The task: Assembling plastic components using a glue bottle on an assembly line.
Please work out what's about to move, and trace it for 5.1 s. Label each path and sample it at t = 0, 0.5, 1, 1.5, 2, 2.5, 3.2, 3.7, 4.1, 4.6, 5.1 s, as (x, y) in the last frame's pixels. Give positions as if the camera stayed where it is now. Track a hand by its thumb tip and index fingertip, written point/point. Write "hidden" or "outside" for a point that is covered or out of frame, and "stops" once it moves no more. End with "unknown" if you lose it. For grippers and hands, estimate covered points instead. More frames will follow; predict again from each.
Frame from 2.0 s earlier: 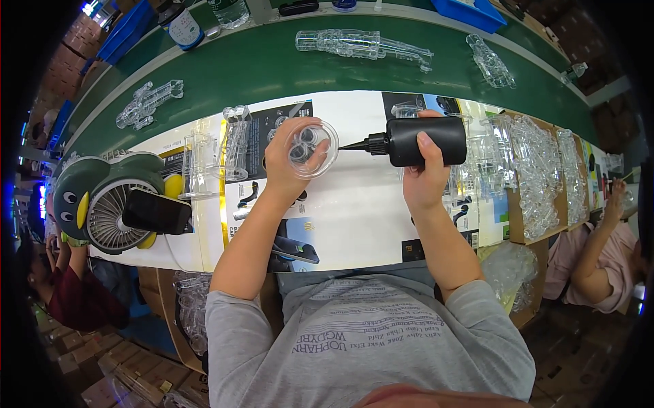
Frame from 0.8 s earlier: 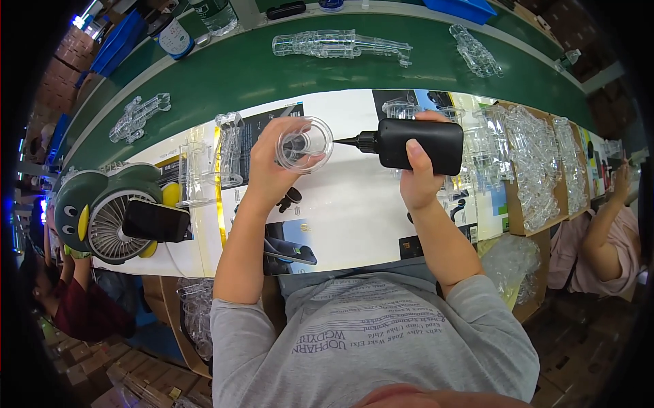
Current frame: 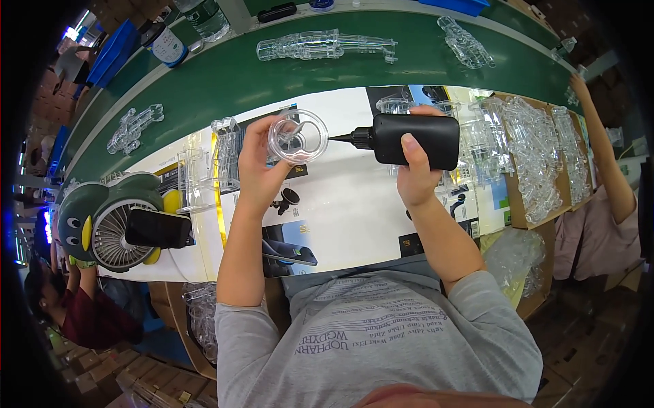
clear plastic figurine legs: (297, 138) (297, 133) (296, 137) (296, 138) (296, 147) (296, 159) (295, 177) (299, 187) (301, 195) (300, 203) (301, 207)
left hand: (304, 152)/(289, 122) (297, 148)/(284, 115) (291, 145)/(284, 114) (290, 146)/(286, 115) (287, 149)/(289, 123) (283, 154)/(293, 133) (283, 172)/(296, 149) (287, 183)/(305, 160) (291, 191)/(311, 168) (296, 192)/(316, 179) (303, 192)/(323, 190)
right hand: (403, 140)/(417, 111) (404, 140)/(414, 110) (405, 137)/(409, 108) (406, 137)/(410, 107) (405, 136)/(409, 106) (408, 132)/(412, 107) (408, 129)/(402, 104) (408, 129)/(401, 105) unknown

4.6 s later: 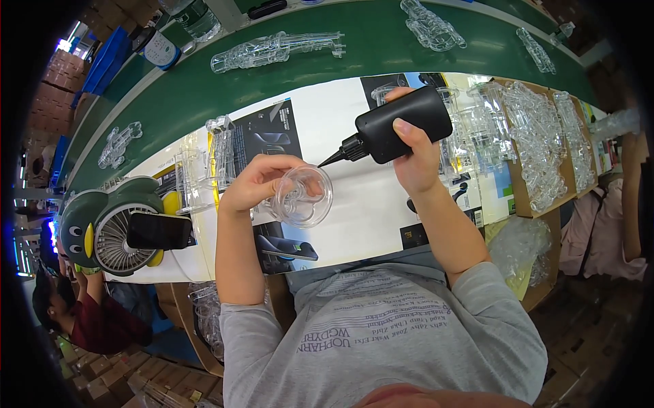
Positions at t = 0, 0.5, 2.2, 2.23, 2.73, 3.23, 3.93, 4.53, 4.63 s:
black glue bottle: (398, 128) (395, 129) (393, 125) (394, 124) (382, 105) (303, 115) (297, 121) stops
clear plastic figurine legs: (296, 198) (297, 202) (300, 206) (300, 206) (281, 181) (247, 184) (247, 136) (424, 15) (437, 24)
clear plastic figurine torso: (432, 27) (432, 27) (432, 27) (432, 27) (432, 27) (432, 27) (432, 27) (389, 21) (394, 22)
left hand: (291, 188)/(312, 173) (298, 187)/(320, 183) (309, 188)/(326, 193) (310, 188)/(326, 193) (277, 155)/(295, 158) (218, 165)/(263, 157) (207, 146)/(222, 108) (222, 128)/(235, 95) (224, 127)/(237, 96)
right hand: (400, 126)/(394, 96) (396, 129)/(391, 98) (399, 123)/(385, 96) (399, 122)/(384, 96) (374, 110)/(384, 79) (317, 137)/(290, 116) (297, 174)/(272, 123) (402, 11)/(398, 17) (410, 12)/(407, 19)

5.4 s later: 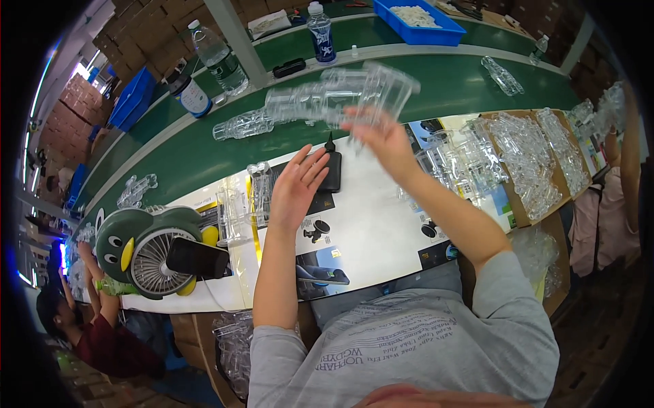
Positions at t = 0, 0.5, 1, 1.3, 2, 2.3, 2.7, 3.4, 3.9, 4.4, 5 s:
clear plastic figurine legs: (383, 102) (345, 244) (340, 202) (341, 200) (339, 203) (340, 202) (342, 201) (340, 206) (338, 219) stops
clear plastic figurine torso: (322, 100) (268, 169) (261, 170) (269, 170) (272, 174) (275, 172) (278, 171) (276, 173) (276, 194) (282, 194) (283, 197)
left hand: (297, 165)/(309, 146) (235, 169)/(259, 146) (225, 176)/(242, 145) (232, 178)/(250, 145) (236, 179)/(255, 146) (239, 177)/(256, 145) (237, 175)/(262, 146) (231, 181)/(256, 149) (214, 194)/(233, 162) (220, 192)/(240, 162) (223, 191)/(243, 165)
right hand: (357, 131)/(353, 114) (354, 234)/(330, 216) (354, 223)/(346, 211) (352, 219)/(347, 216) (351, 220)/(352, 219) (352, 220)/(352, 218) (352, 218)/(352, 218) (348, 229)/(345, 218) (347, 254)/(338, 230) (348, 256)/(341, 233) (351, 257)/(339, 238)

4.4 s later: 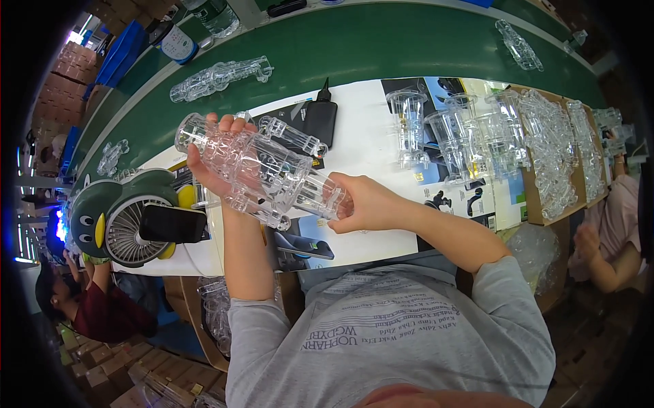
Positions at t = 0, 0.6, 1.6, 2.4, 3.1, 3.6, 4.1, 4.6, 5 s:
black glue bottle: (321, 121) (321, 121) (321, 121) (321, 121) (319, 123) (317, 124) (355, 110) (407, 114) (406, 125)
clear plastic figurine legs: (321, 197) (324, 201) (449, 47) (461, 43) (452, 38) stops
clear plastic figurine torso: (248, 161) (249, 165) (388, 34) (408, 35) (386, 31) stops
clear plastic figurine legs: (410, 126) (410, 126) (410, 126) (410, 126) (307, 149) (235, 134) (255, 130) (281, 129) (295, 134)
left hand: (186, 154)/(209, 117) (188, 154)/(212, 119) (218, 122)/(233, 98) (226, 119)/(243, 99) (308, 156)/(321, 114) (241, 118)/(233, 104) (266, 119)/(255, 103) (304, 129)/(287, 109) (316, 133)/(299, 112)
right hand: (334, 228)/(329, 199) (337, 230)/(326, 206) (447, 60)/(432, 28) (453, 39)/(444, 27) (314, 122)/(307, 104) (321, 126)/(299, 123) (349, 121)/(350, 84) (412, 113)/(403, 91) (411, 126)/(403, 100)

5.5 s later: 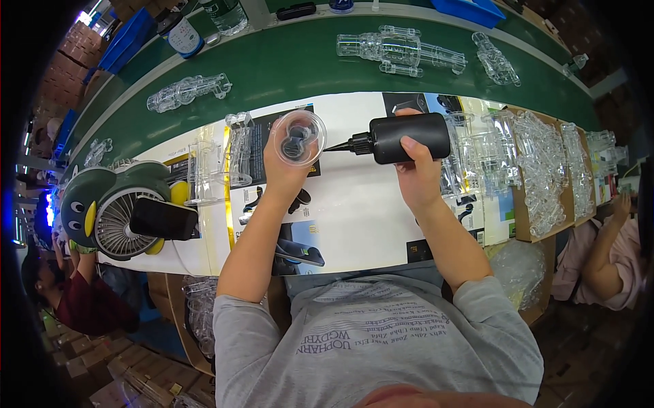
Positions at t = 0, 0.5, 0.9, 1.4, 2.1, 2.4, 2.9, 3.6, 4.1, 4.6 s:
black glue bottle: (403, 139) (405, 138) (408, 137) (411, 141) (416, 141) (417, 141) (418, 141) (420, 143) (420, 145) (416, 154)
clear plastic figurine legs: (298, 139) (299, 140) (301, 142) (304, 143) (309, 149) (312, 151) (314, 154) (318, 158) (321, 161) (325, 162)
right hand: (405, 141)/(401, 115) (406, 140)/(403, 114) (408, 140)/(406, 113) (409, 146)/(412, 114) (413, 144)/(419, 113) (414, 144)/(420, 113) (415, 142)/(421, 113) (417, 145)/(424, 114) (418, 148)/(424, 115) (411, 160)/(418, 121)

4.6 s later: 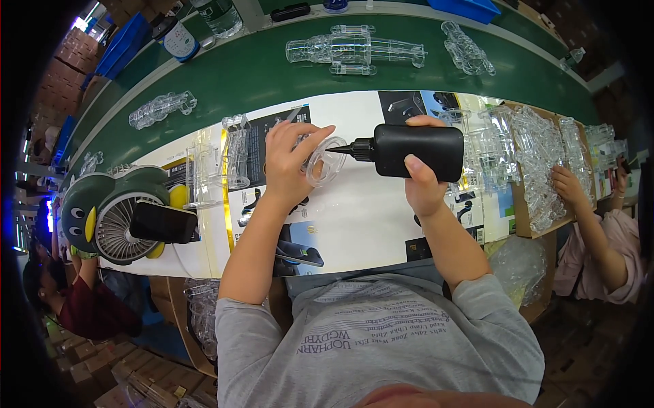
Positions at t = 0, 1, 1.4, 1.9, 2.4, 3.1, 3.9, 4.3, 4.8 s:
black glue bottle: (411, 152) (414, 145) (416, 143) (418, 140) (423, 133) (413, 141) (408, 139) (408, 139) (412, 136)
clear plastic figurine legs: (321, 162) (320, 163) (317, 164) (314, 162) (306, 133) (293, 127) (300, 136) stops
left hand: (317, 157)/(330, 130) (317, 157)/(328, 132) (318, 157)/(325, 133) (314, 149)/(320, 132) (314, 153)/(300, 112) (319, 142)/(288, 113) (316, 143)/(291, 125) unknown
right hand: (406, 158)/(412, 119) (410, 151)/(415, 115) (414, 148)/(420, 114) (415, 147)/(418, 111) (428, 137)/(423, 105) (420, 142)/(414, 111) (411, 138)/(406, 112) (412, 138)/(406, 112) (414, 133)/(411, 110)

